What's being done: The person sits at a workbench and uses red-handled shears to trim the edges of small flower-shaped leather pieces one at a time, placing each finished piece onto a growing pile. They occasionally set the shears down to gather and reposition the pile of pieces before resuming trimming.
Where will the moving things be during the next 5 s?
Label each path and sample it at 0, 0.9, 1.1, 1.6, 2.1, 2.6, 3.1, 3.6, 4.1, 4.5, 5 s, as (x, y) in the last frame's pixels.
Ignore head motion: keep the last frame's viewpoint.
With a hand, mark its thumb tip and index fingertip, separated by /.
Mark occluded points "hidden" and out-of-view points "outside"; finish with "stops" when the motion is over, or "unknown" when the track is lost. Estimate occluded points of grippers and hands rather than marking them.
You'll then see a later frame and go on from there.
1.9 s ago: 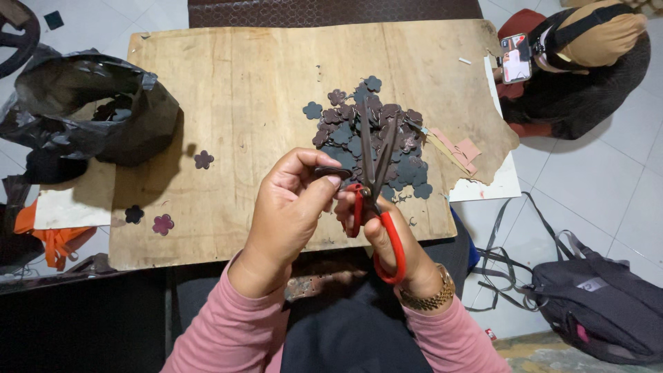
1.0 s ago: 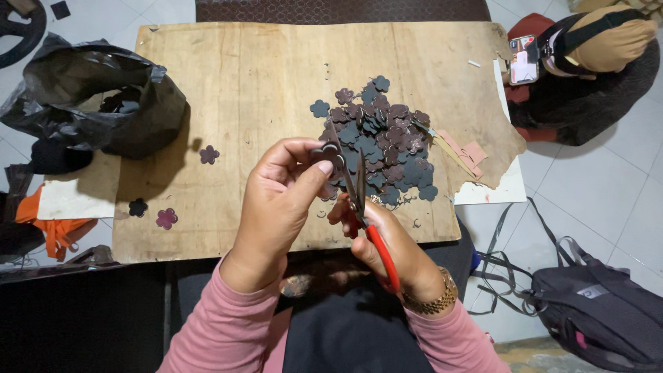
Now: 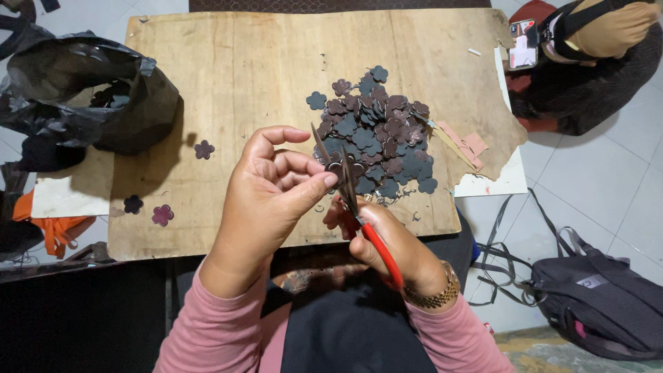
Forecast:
dark brown leather flower: (343, 172) (342, 171) (342, 170) (344, 166) (346, 167) (352, 162) (355, 159) (351, 158) (345, 160) (348, 165) (352, 170)
left hand: (327, 178)/(305, 135) (326, 177)/(302, 140) (326, 176)/(301, 140) (330, 176)/(304, 143) (330, 176)/(310, 143) (341, 173)/(317, 155) (345, 172)/(319, 155) (341, 171)/(315, 154) (336, 171)/(318, 146) (343, 174)/(338, 169) (344, 173)/(345, 167)
right hand: (356, 246)/(330, 224) (361, 248)/(335, 228) (363, 246)/(334, 224) (358, 244)/(330, 220) (369, 250)/(323, 219) (351, 241)/(333, 205) (355, 243)/(336, 206) (364, 239)/(338, 210) (360, 244)/(337, 213) (379, 244)/(333, 213) (381, 243)/(341, 220)

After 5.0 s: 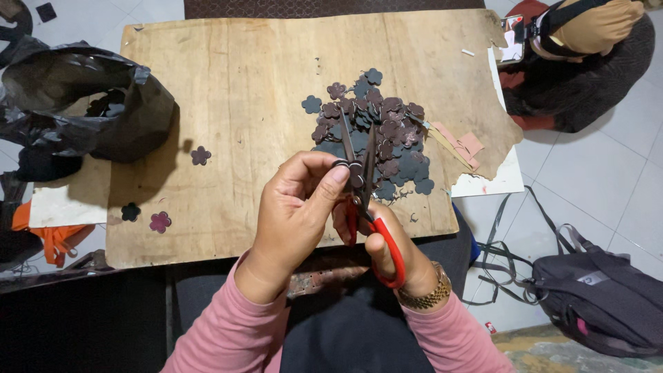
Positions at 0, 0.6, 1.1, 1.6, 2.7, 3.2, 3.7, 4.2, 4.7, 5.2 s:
red-handled shears: (362, 202) (363, 201) (365, 193) (365, 192) (352, 205) (348, 204) (344, 204) (343, 207) (341, 207) (351, 207)
dark brown leather flower: (349, 172) (353, 181) (346, 177) (335, 172) (338, 168) (337, 166) (333, 169) (330, 176) (330, 179) (341, 180)
left hand: (342, 175)/(342, 169) (347, 182)/(341, 182) (338, 176)/(332, 171) (331, 173)/(332, 162) (329, 176)/(324, 152) (324, 177)/(321, 162) (321, 179)/(305, 153) (316, 183)/(294, 149) (314, 185)/(294, 153) (326, 184)/(304, 153)
right hand: (380, 245)/(340, 222) (382, 243)/(344, 222) (371, 230)/(348, 221) (374, 231)/(339, 206) (357, 245)/(328, 219) (356, 243)/(328, 222) (351, 245)/(327, 229) (357, 253)/(327, 233) (352, 256)/(326, 232) (370, 253)/(341, 237)

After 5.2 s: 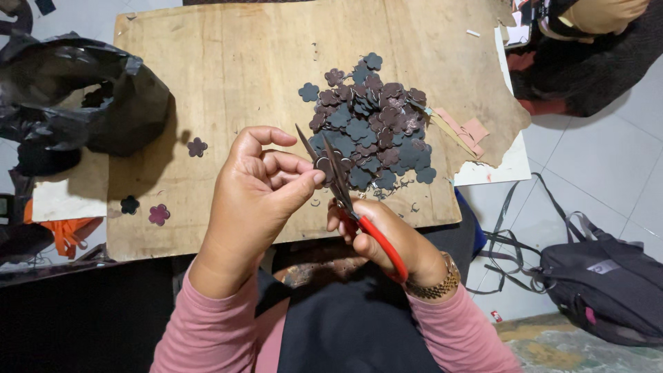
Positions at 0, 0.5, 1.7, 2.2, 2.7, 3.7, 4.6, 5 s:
red-handled shears: (343, 198) (355, 195) (359, 198) (359, 193) (358, 191) (360, 196) stops
dark brown leather flower: (331, 170) (345, 167) (345, 155) (345, 154) (344, 155) (345, 163) stops
left hand: (315, 174)/(292, 142) (328, 170)/(303, 139) (337, 167)/(313, 146) (338, 167)/(312, 148) (337, 167)/(309, 147) (338, 171)/(328, 162) (342, 168)/(336, 159) (344, 173)/(340, 164)
right hand: (360, 245)/(335, 228) (375, 242)/(348, 230) (361, 242)/(336, 203) (358, 238)/(341, 208) (366, 234)/(350, 218) (375, 238)/(346, 226) (380, 235)/(350, 226) (382, 235)/(348, 223)

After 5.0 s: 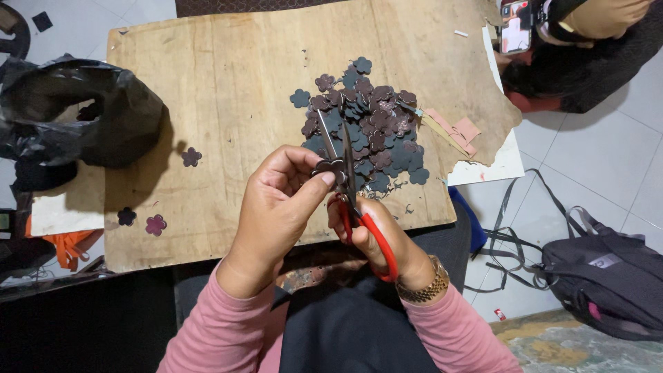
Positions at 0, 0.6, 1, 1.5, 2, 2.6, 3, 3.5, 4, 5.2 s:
red-handled shears: (349, 197) (348, 200) (347, 200) (369, 192) (401, 199) (406, 190) (405, 188) (403, 189) (400, 188) (413, 187)
dark brown leather flower: (329, 171) (324, 166) (325, 168) (326, 176) (339, 193) (331, 184) (333, 188) (345, 192) (343, 187) (355, 184)
left hand: (328, 176)/(323, 168) (319, 169)/(314, 160) (324, 174)/(317, 162) (324, 182)/(319, 172) (337, 196)/(336, 185) (328, 189)/(327, 179) (329, 192)/(330, 182) (337, 198)/(335, 183) (332, 193)/(329, 178) (337, 199)/(333, 180)
right hand: (364, 236)/(336, 226) (365, 238)/(336, 233) (358, 238)/(326, 228) (345, 223)/(337, 204) (347, 211)/(350, 195) (362, 198)/(356, 198) (364, 203)/(356, 196) (355, 201)/(353, 191) (356, 200)/(349, 189) (365, 197)/(352, 184)

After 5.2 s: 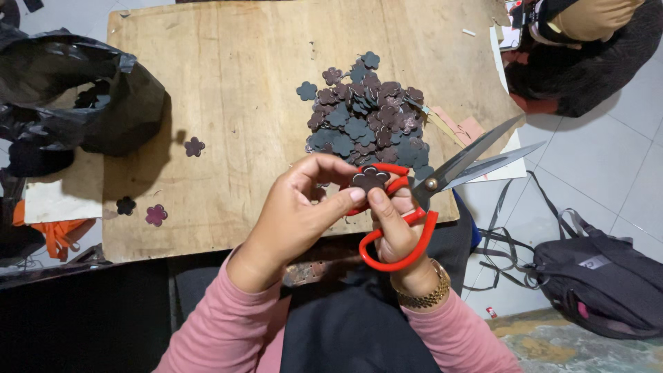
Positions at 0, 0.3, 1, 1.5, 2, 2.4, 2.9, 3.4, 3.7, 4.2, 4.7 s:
red-handled shears: (427, 185) (394, 182) (375, 193) (323, 212) (336, 208) (336, 209) (335, 206) (332, 203) (338, 199) (349, 201) (357, 199)
dark brown leather flower: (370, 180) (336, 165) (315, 169) (305, 169) (319, 169) (323, 170) (318, 169) (312, 169) (323, 163) (330, 156) (332, 157)
left hand: (354, 195)/(349, 175) (328, 169)/(321, 165) (312, 178)/(308, 166) (298, 174)/(293, 168) (313, 177)/(305, 170) (317, 178)/(307, 170) (313, 179)/(306, 171) (307, 177)/(297, 170) (317, 178)/(313, 174) (320, 168)/(325, 171) (322, 165)/(325, 171)
right hand: (378, 194)/(365, 180) (364, 201)/(355, 198) (333, 218)/(332, 199) (297, 252)/(294, 208) (319, 242)/(315, 222) (326, 254)/(317, 228) (336, 249)/(325, 233) (335, 245)/(325, 231) (341, 241)/(329, 232) (361, 245)/(333, 234) (370, 248)/(344, 230)

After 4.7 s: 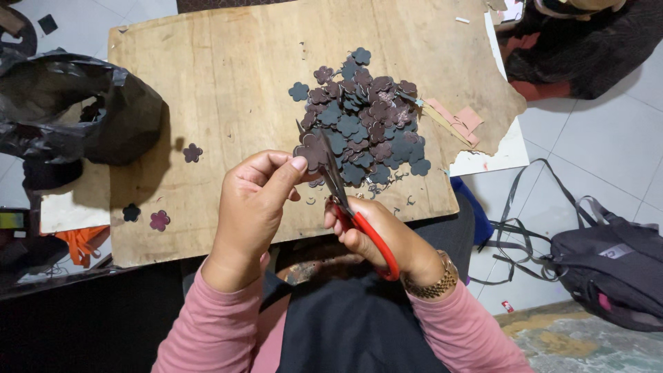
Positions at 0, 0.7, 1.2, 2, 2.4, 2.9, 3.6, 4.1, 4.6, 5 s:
red-handled shears: (340, 194) (327, 199) (322, 198) (319, 198) (371, 178) (379, 176) (387, 173) (346, 170) (290, 163) (319, 164)
dark brown leather flower: (311, 153) (308, 167) (304, 168) (303, 169) (312, 156) (336, 175) (327, 176) (291, 173) (241, 169) (265, 170)
left hand: (300, 162)/(306, 167) (296, 175)/(297, 178) (292, 175)/(294, 180) (295, 175)/(298, 178) (299, 169)/(307, 167) (326, 178)/(328, 175) (313, 176)/(317, 176) (286, 183)/(284, 176) (241, 180)/(235, 175) (262, 179)/(256, 175)
right hand: (349, 241)/(332, 226) (334, 248)/(328, 232) (332, 243)/(331, 235) (330, 242)/(326, 233) (342, 196)/(333, 189) (344, 189)/(338, 182) (346, 189)/(339, 189) (304, 189)/(307, 189) (255, 183)/(264, 187) (275, 184)/(288, 187)

